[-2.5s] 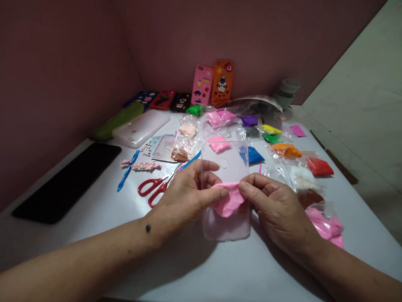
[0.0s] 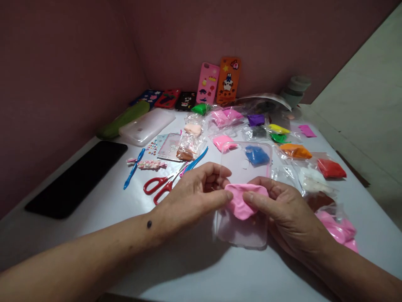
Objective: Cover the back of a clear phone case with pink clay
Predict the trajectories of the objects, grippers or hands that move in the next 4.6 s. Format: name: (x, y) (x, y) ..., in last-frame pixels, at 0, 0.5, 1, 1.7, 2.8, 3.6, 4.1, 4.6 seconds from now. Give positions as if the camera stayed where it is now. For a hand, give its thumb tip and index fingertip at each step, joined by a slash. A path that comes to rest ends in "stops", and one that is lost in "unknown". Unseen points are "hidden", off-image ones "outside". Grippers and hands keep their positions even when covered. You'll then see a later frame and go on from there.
clear phone case: (243, 195) (244, 195) (244, 195) (241, 198) (246, 191) (246, 192) (244, 185) (240, 188)
flattened piece of pink clay: (245, 200) (244, 200) (244, 201) (242, 203) (246, 195) (245, 196) (244, 191) (241, 194)
left hand: (236, 194)/(233, 178) (234, 193)/(232, 177) (229, 186)/(229, 175) (230, 192)/(229, 174) (235, 197)/(232, 176) (233, 181)/(230, 173) (248, 194)/(233, 177) (248, 197)/(235, 181)
right hand: (240, 196)/(242, 193) (241, 192)/(242, 194) (241, 193)/(242, 195) (239, 196)/(241, 196) (244, 187)/(244, 188) (244, 189)/(243, 189) (240, 193)/(235, 194) (234, 198)/(232, 197)

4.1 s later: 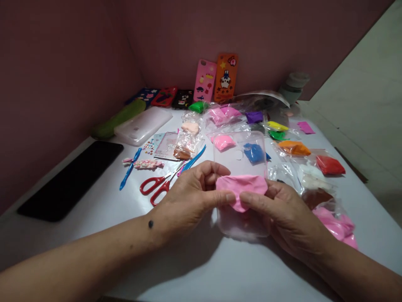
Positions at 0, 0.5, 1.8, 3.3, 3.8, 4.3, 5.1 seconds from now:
clear phone case: (241, 185) (237, 187) (229, 184) (226, 181) (231, 186) stops
flattened piece of pink clay: (241, 190) (238, 194) (231, 190) (228, 186) (233, 192) stops
left hand: (245, 193)/(231, 176) (245, 197)/(232, 180) (239, 197)/(228, 186) (233, 192)/(227, 180) (244, 197)/(231, 187) (238, 196)/(229, 184) (239, 195)/(231, 185)
right hand: (238, 193)/(232, 194) (231, 198)/(229, 196) (237, 194)/(227, 190) (248, 178)/(245, 197) (239, 187)/(238, 197) (243, 190)/(245, 196) (242, 193)/(246, 198)

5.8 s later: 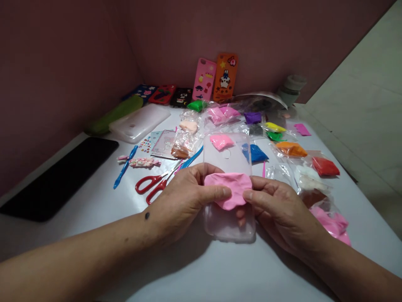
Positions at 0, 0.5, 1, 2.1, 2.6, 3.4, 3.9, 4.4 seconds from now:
clear phone case: (228, 187) (229, 180) (229, 180) (225, 179) (231, 182) (239, 183) (238, 188) (236, 191)
flattened piece of pink clay: (229, 190) (229, 184) (229, 186) (226, 183) (231, 185) (239, 189) (237, 192) (235, 195)
left hand: (236, 191)/(228, 181) (240, 195)/(233, 182) (241, 200)/(232, 180) (237, 195)/(228, 174) (243, 199)/(232, 179) (243, 198)/(233, 184) (245, 199)/(239, 187) (241, 206)/(235, 189)
right hand: (237, 194)/(228, 191) (234, 195)/(229, 190) (235, 198)/(234, 197) (237, 192)/(233, 199) (236, 194)/(230, 191) (239, 199)/(229, 178) (246, 182)/(240, 193) (246, 183)/(244, 200)

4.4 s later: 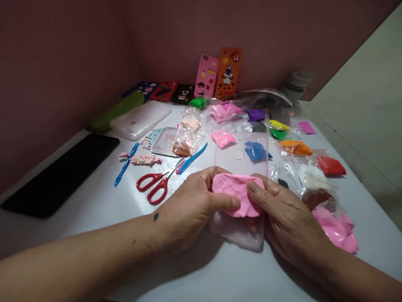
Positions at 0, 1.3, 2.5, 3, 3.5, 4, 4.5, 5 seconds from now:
left hand: (245, 205)/(238, 187) (235, 219)/(240, 188) (233, 193)/(238, 182) (238, 193)/(235, 185) (245, 204)/(241, 184) (238, 193)/(234, 181) (231, 182)/(236, 180) (242, 179)/(231, 169)
right hand: (249, 182)/(248, 200) (252, 176)/(252, 190) (255, 172)/(251, 179) (254, 174)/(247, 179) (253, 177)/(252, 189) (251, 180)/(261, 199) (252, 181)/(260, 199) (249, 183)/(252, 199)

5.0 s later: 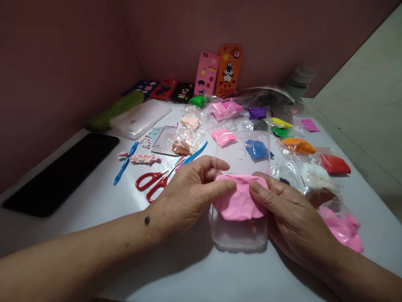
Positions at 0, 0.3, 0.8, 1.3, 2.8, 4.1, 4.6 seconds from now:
left hand: (242, 178)/(231, 168) (233, 170)/(231, 168) (230, 175)/(230, 166) (231, 175)/(230, 159) (230, 180)/(228, 158) (235, 185)/(232, 165) (241, 198)/(237, 174)
right hand: (249, 182)/(252, 198) (251, 181)/(253, 198) (250, 180)/(253, 196) (250, 181)/(257, 200) (251, 178)/(253, 193) (252, 180)/(262, 200) (251, 183)/(256, 202)

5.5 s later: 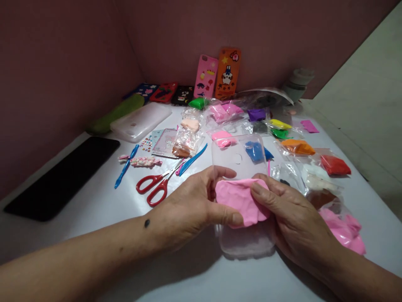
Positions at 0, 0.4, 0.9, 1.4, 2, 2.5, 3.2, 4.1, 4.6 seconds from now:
clear phone case: (242, 195) (241, 188) (246, 196) (243, 193) (241, 181) (239, 176) (239, 174) (230, 172) (230, 171)
flattened piece of pink clay: (242, 200) (243, 199) (246, 205) (244, 202) (241, 186) (239, 182) (239, 181) (230, 179) (230, 178)
left hand: (250, 217)/(238, 176) (239, 210)/(234, 178) (250, 200)/(239, 181) (244, 190)/(235, 184) (242, 186)/(241, 187) (249, 201)/(247, 191) (253, 204)/(252, 187) (245, 198)/(248, 182) (244, 199)/(243, 179)
right hand: (252, 182)/(252, 197) (251, 186)/(252, 198) (240, 201)/(241, 200) (245, 210)/(244, 199) (241, 195)/(237, 197) (239, 201)/(239, 209) (240, 195)/(237, 199) (241, 195)/(237, 197) (243, 197)/(238, 198)

